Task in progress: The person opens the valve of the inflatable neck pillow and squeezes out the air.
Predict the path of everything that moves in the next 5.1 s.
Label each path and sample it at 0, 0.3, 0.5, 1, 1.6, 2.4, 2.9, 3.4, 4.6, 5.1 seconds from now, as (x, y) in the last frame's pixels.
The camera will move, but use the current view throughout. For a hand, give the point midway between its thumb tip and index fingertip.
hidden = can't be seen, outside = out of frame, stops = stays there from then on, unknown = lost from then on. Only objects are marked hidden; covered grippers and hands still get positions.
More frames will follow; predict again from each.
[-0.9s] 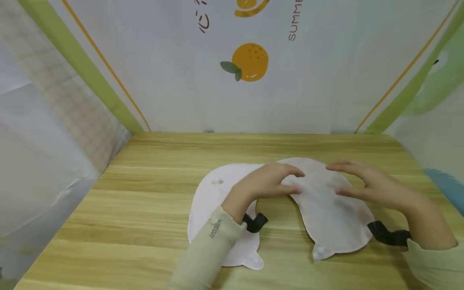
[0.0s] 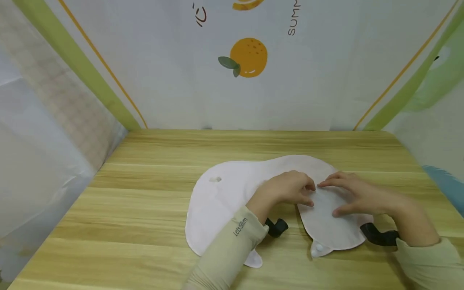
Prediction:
pale pink inflatable neck pillow: (276, 168) (274, 169) (274, 169) (274, 170) (274, 169) (272, 167) (270, 166) (269, 165) (264, 164) (258, 164)
left hand: (311, 199) (309, 199) (310, 201) (309, 201) (308, 199) (303, 193) (298, 192) (303, 193) (289, 185) (288, 186)
right hand: (323, 202) (320, 207) (320, 208) (319, 207) (319, 200) (313, 188) (313, 185) (316, 187) (323, 182) (329, 178)

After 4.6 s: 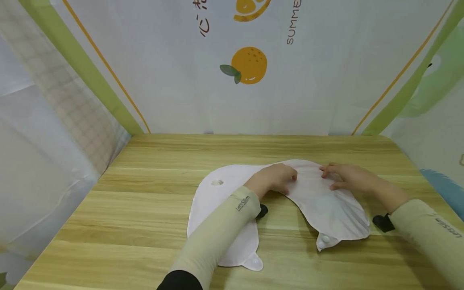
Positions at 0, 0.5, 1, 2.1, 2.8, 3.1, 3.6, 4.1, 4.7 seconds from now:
pale pink inflatable neck pillow: (264, 168) (259, 167) (258, 168) (291, 190) (297, 191) (297, 190) (293, 187) (291, 184) (285, 182)
left hand: (289, 188) (288, 188) (293, 187) (290, 178) (293, 185) (292, 184) (289, 183) (287, 183) (282, 182)
right hand: (322, 184) (327, 181) (307, 182) (301, 183) (301, 183) (301, 182) (300, 181) (294, 183) (295, 183)

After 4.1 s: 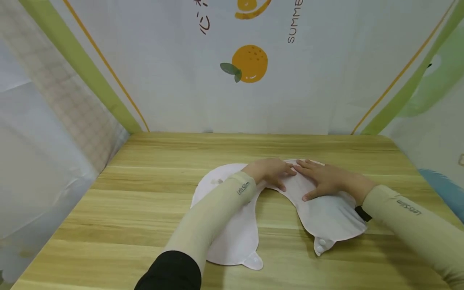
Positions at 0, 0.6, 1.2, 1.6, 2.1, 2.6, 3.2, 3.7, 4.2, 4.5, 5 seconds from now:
pale pink inflatable neck pillow: (291, 183) (285, 181) (282, 180) (279, 179) (278, 179) (276, 182) (273, 178) stops
left hand: (287, 183) (282, 181) (277, 181) (273, 181) (273, 181) (269, 183) (263, 184) (259, 185) (258, 184) (256, 184) (252, 184)

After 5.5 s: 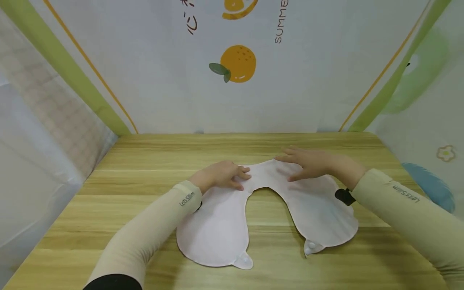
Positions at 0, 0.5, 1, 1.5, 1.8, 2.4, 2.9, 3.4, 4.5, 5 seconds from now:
pale pink inflatable neck pillow: (264, 175) (256, 179) (257, 181) (255, 181) (256, 181) (256, 181) (252, 178) (244, 183) stops
left hand: (244, 184) (244, 184) (242, 184) (235, 185) (234, 185) (229, 185) (229, 186) (229, 185) (218, 185) (214, 185)
right hand: (277, 171) (254, 176) (255, 181) (255, 181) (255, 181) (255, 181) (243, 178) (241, 184) stops

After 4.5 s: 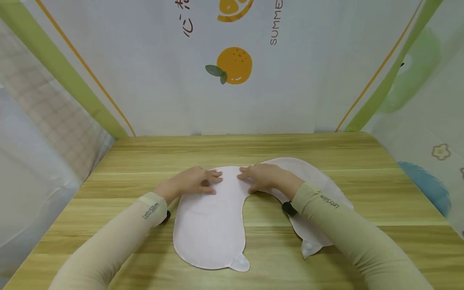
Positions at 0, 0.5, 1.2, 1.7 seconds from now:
left hand: (216, 186) (211, 186) (199, 186) (196, 182)

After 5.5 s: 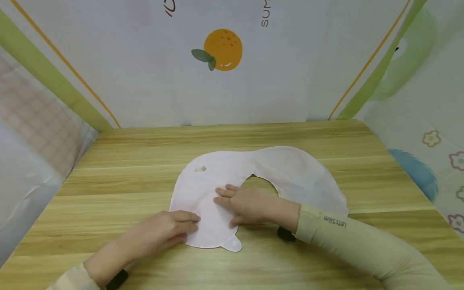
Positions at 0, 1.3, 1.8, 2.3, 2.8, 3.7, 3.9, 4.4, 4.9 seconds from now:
left hand: (189, 235) (193, 224) (185, 220) (180, 217) (196, 211) (184, 210) (181, 211) (181, 205) (198, 195)
right hand: (218, 214) (213, 216) (213, 211) (213, 210) (211, 207) (214, 205) (216, 203) (218, 195) (207, 195)

